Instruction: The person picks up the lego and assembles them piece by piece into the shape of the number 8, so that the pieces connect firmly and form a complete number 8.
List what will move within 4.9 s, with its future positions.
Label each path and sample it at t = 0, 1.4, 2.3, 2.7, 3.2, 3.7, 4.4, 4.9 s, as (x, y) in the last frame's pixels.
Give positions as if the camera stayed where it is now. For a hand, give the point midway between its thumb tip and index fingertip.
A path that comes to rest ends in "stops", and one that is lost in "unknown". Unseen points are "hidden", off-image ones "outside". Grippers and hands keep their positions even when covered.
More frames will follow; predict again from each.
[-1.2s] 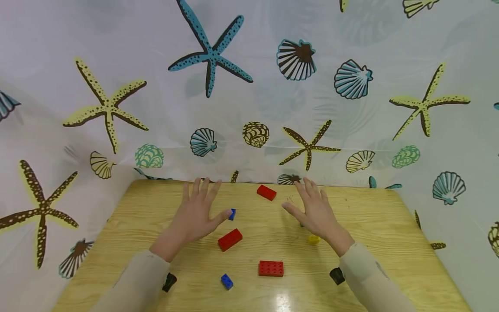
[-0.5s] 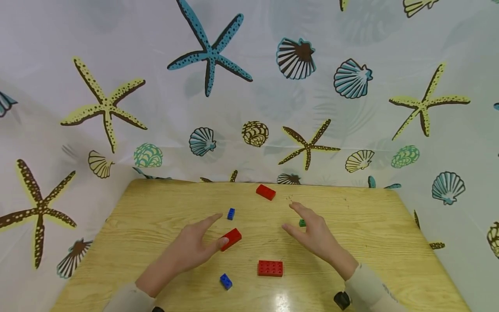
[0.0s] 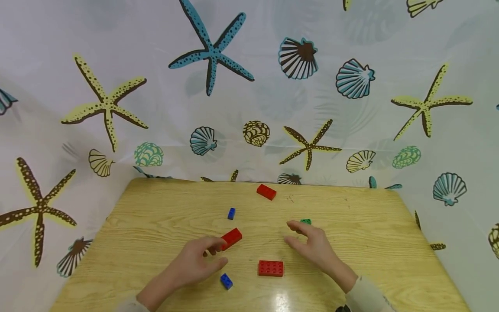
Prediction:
small blue lego brick: (226, 282) (226, 281) (230, 275) (237, 270) (245, 265) (253, 264) (260, 265) (261, 264)
left hand: (218, 242) (220, 269) (224, 264) (230, 258) (237, 255) (244, 254) (250, 254) (251, 254)
right hand: (269, 223) (262, 250) stops

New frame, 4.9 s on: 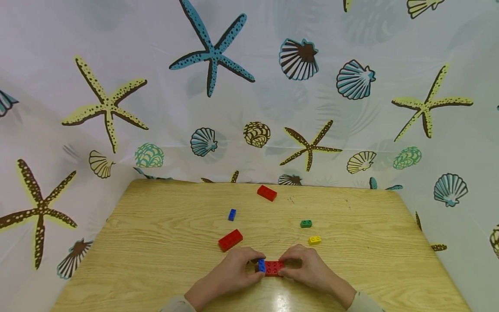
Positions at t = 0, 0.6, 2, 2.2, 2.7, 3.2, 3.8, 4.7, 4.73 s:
right hand: (262, 255) (262, 255) (262, 254) (262, 254) (262, 254) (271, 241) (288, 228) (293, 226) (293, 226)

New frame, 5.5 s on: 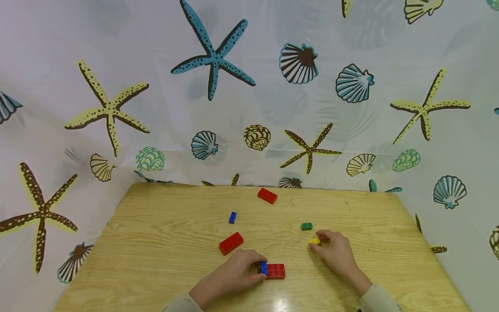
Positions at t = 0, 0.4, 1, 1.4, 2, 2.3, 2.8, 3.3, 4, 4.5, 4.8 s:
small yellow lego brick: (315, 241) (315, 242) (310, 243) (302, 245) (294, 252) (291, 255) (288, 261) (288, 265) (285, 267) stops
right hand: (293, 230) (294, 232) (289, 233) (282, 237) (274, 242) (272, 245) (269, 250) (268, 254) (267, 255) stops

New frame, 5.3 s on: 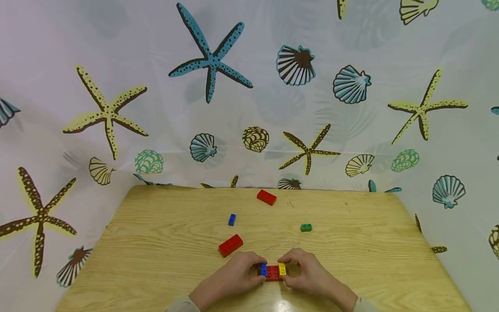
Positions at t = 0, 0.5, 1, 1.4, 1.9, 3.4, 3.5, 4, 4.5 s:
large red lego brick: (231, 245) (231, 245) (231, 245) (231, 245) (231, 245) (231, 246) (232, 246) (238, 243) (246, 244)
left hand: (253, 261) (252, 260) (252, 259) (244, 249) (222, 234) (217, 239) (218, 239) (223, 237) (230, 237)

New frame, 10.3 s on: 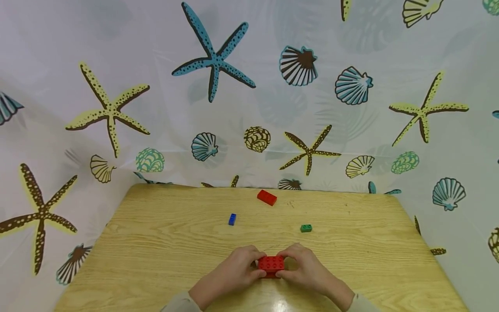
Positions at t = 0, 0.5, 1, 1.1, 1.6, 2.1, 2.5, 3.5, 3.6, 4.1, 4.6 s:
small green lego brick: (306, 228) (306, 228) (306, 228) (306, 228) (306, 228) (306, 228) (306, 228) (305, 227) (304, 227) (303, 230) (295, 237)
right hand: (260, 255) (259, 255) (260, 255) (259, 254) (270, 243) (286, 222) (288, 219) (285, 219) (284, 219) (283, 223) (276, 228)

